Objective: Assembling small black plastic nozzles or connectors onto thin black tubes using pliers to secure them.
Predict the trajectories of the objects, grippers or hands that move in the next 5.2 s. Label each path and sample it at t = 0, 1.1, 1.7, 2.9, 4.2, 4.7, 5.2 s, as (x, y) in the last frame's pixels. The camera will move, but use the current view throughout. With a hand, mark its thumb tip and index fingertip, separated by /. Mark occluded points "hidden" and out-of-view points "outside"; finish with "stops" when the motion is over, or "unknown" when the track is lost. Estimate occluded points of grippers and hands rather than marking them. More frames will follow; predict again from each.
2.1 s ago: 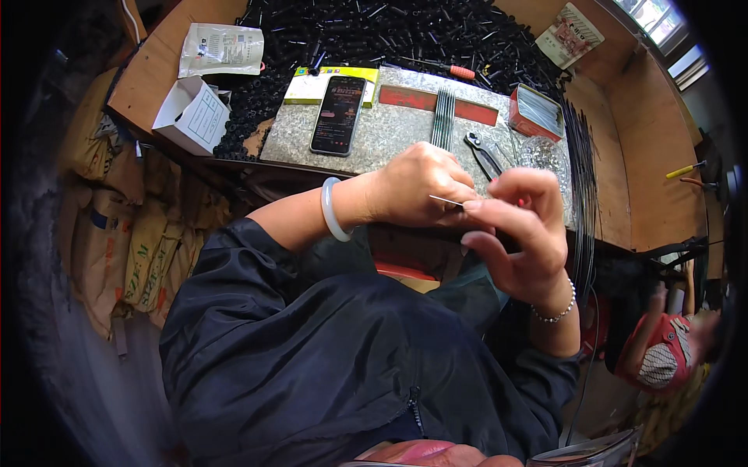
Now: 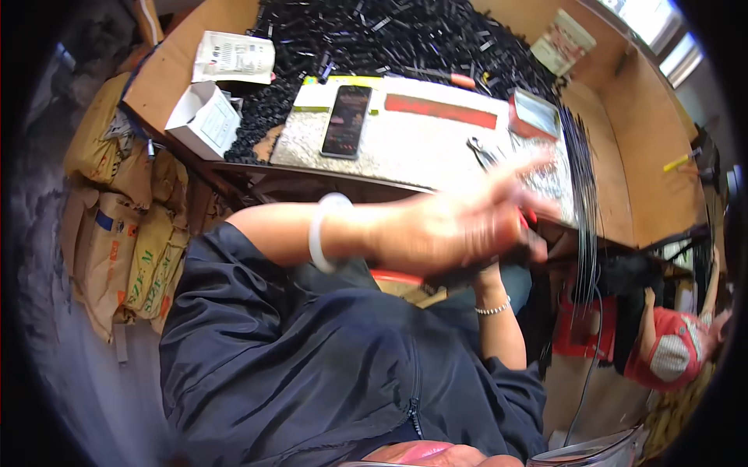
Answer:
bundle of thin black rods: (450, 280) (441, 275) (444, 282) (438, 297) (425, 326) stops
thin silver wire: hidden (468, 203) (474, 204) (465, 204) (468, 233) (463, 229) (467, 226)
left hand: (511, 221)/(539, 157) (447, 51)/(433, 50) (463, 83)/(452, 64) (455, 60)/(454, 60) (446, 203)/(448, 212) (454, 206)/(451, 214) (456, 211)/(450, 214)
right hand: (460, 238)/(440, 225) (470, 213)/(448, 220) (478, 216)/(454, 223) (478, 221)/(453, 226) (455, 249)/(443, 251) (453, 246)/(435, 241) (453, 242)/(437, 242)

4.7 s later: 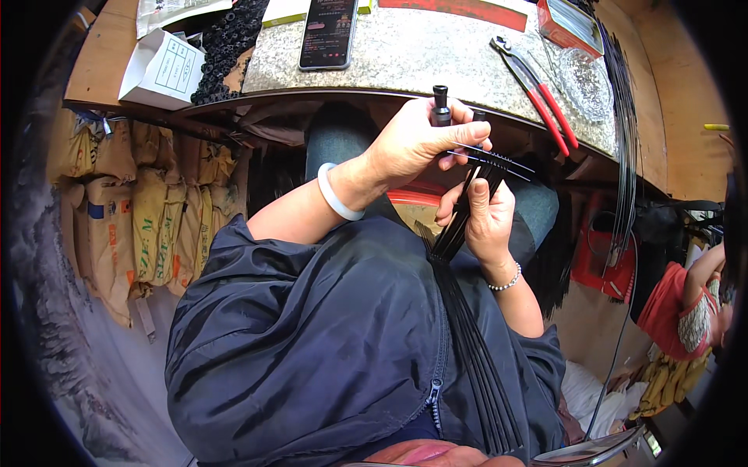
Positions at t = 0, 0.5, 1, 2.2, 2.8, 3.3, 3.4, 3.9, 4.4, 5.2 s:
short black plastic connector: (478, 118) (481, 125) (489, 133) (478, 132) (475, 139) (477, 138) (477, 138) (477, 141) (478, 139) hidden
long black plastic nozzle: (442, 109) (442, 111) (425, 122) (425, 127) (422, 131) (429, 126) (428, 128) (428, 130) (429, 125) (500, 94)
left hand: (485, 126)/(479, 135) (486, 134)/(477, 135) (465, 135)/(477, 137) (473, 154)/(478, 138) (467, 158)/(472, 143) (469, 159)/(468, 150) (468, 160)/(469, 151) (469, 158)/(471, 151) (465, 156)/(470, 150) (508, 91)/(522, 104)
right hand: (482, 179)/(457, 169) (482, 174)/(460, 170) (481, 173)/(461, 168) (483, 171)/(454, 171) (479, 175)/(449, 177) (488, 173)/(451, 173) (486, 175)/(449, 174) (486, 173)/(446, 174) (495, 172)/(441, 181) (494, 168)/(453, 202)

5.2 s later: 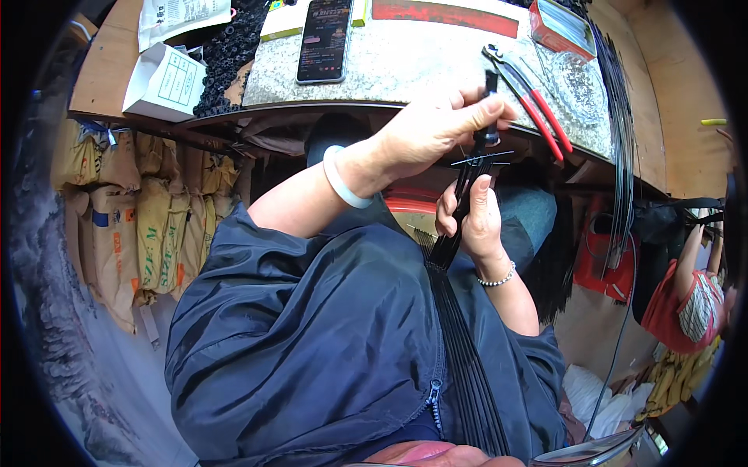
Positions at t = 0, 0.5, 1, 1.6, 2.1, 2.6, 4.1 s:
bundle of thin black rods: (441, 280) (443, 279) (443, 280) (443, 278) (443, 277) (443, 276) (475, 192)
long black plastic nozzle: (490, 103) (492, 114) (492, 114) (492, 118) (491, 117) (491, 118) (523, 106)
left hand: (496, 100)/(513, 111) (495, 112)/(506, 109) (496, 133)/(503, 130) (488, 148)/(494, 146) (488, 146)/(489, 142) (489, 148)/(490, 141) (477, 123)/(506, 135)

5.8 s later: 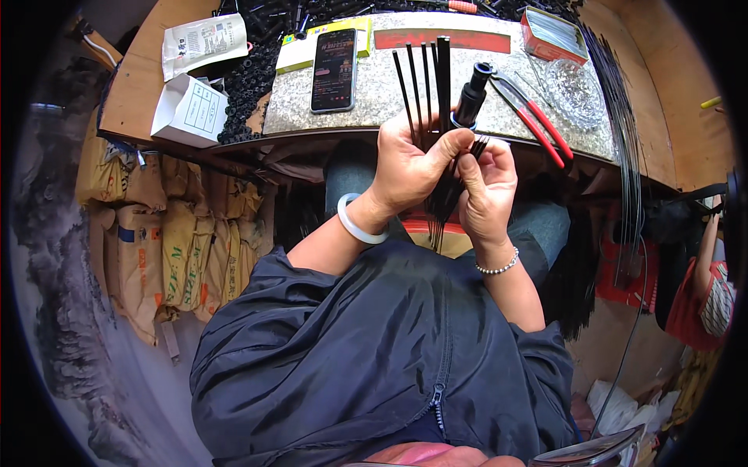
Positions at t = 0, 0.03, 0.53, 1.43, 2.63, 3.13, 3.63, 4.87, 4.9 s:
bundle of thin black rods: (437, 146) (437, 146) (443, 143) (434, 139) (433, 141) (432, 139) (439, 143) (428, 119) (428, 119)
long black plastic nozzle: (472, 97) (472, 97) (471, 98) (463, 103) (459, 102) (455, 103) (466, 114) (442, 91) (441, 88)
left hand: (468, 137)/(462, 109) (467, 137)/(461, 108) (467, 138)/(459, 114) (458, 143)/(457, 114) (456, 138)/(461, 123) (449, 141)/(461, 117) (452, 145)/(474, 127) (473, 123)/(487, 111) (474, 124)/(487, 111)

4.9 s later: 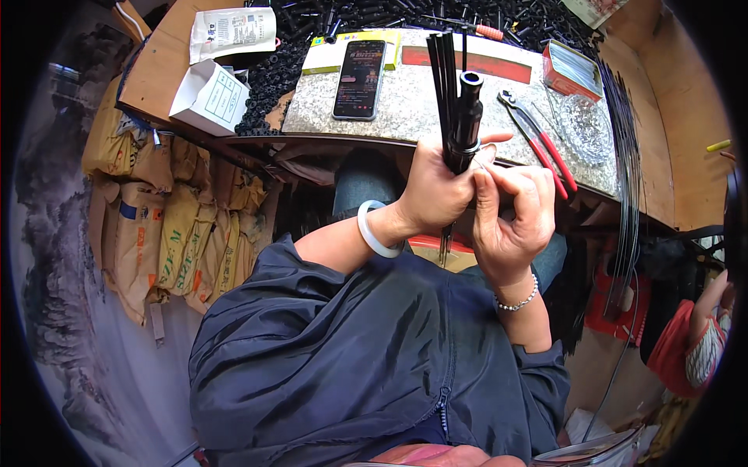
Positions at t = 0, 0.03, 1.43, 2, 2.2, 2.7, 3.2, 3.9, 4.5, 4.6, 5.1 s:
bundle of thin black rods: (450, 140) (450, 140) (434, 130) (436, 146) (439, 151) (440, 149) (446, 159) (447, 151) (432, 140) (433, 135) (445, 142)
long black plastic nozzle: (466, 116) (465, 113) (450, 90) (460, 124) (462, 127) (460, 121) (471, 140) (471, 127) (454, 112) (454, 105) (470, 115)
red-handled pliers: (535, 138) (535, 138) (517, 185) (496, 217) (490, 241) (493, 214) (507, 227) (575, 167) (528, 179) (525, 186) (529, 193)
left hand: (491, 150)/(504, 140) (491, 150)/(505, 140) (472, 129)/(482, 118) (476, 155)/(492, 141) (478, 168)/(494, 155) (480, 163)/(494, 150) (479, 177)/(494, 159) (494, 165)/(498, 159) (477, 145)/(488, 129) (474, 140)/(486, 126) (479, 155)/(494, 137)
right hand: (476, 173)/(491, 172) (476, 174)/(491, 174) (531, 227)/(545, 196) (505, 261)/(519, 212) (496, 323)/(479, 284) (497, 263)/(506, 203) (521, 248)/(520, 270) (505, 214)/(525, 182) (534, 212)/(542, 188) (537, 223)/(546, 201) (544, 231)/(561, 224)

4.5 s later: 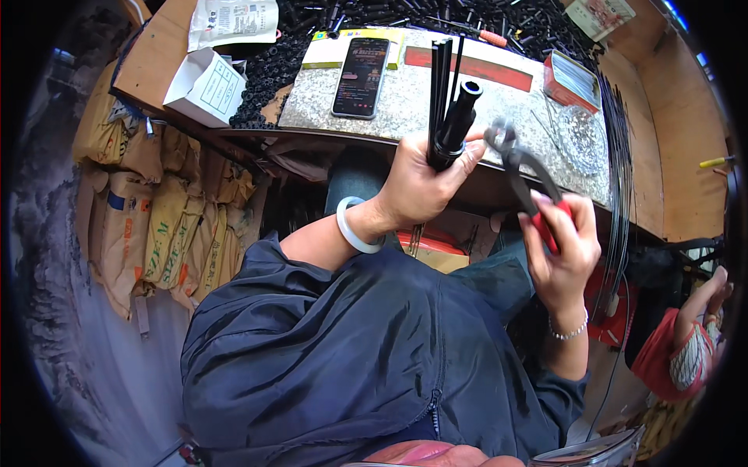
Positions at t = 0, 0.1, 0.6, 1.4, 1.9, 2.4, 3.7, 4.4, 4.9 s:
bundle of thin black rods: (436, 142) (436, 137) (447, 145) (449, 158) (451, 157) (455, 156) (475, 165) (466, 168) (459, 157)
long black plastic nozzle: (459, 117) (459, 109) (474, 120) (476, 142) (477, 134) (479, 134) (500, 154) (492, 157) (483, 144)
red-handled pliers: (529, 187) (526, 193) (529, 200) (505, 220) (498, 218) (530, 201) (527, 234) (521, 257) (478, 291)
left hand: (480, 151)/(491, 135) (477, 146)/(490, 132) (481, 161)/(496, 143) (487, 177)/(503, 162) (484, 175)/(500, 156) (490, 171)/(502, 158) (512, 190)/(524, 181) (506, 196)/(514, 190) (505, 184)/(521, 173)
right hand: (531, 218)/(540, 195) (533, 229)/(544, 208) (540, 237)/(556, 231) (507, 255)/(524, 219) (500, 250)/(496, 207) (512, 223)/(514, 232) (525, 181)/(538, 178) (511, 188)/(527, 179) (471, 197)/(498, 189)

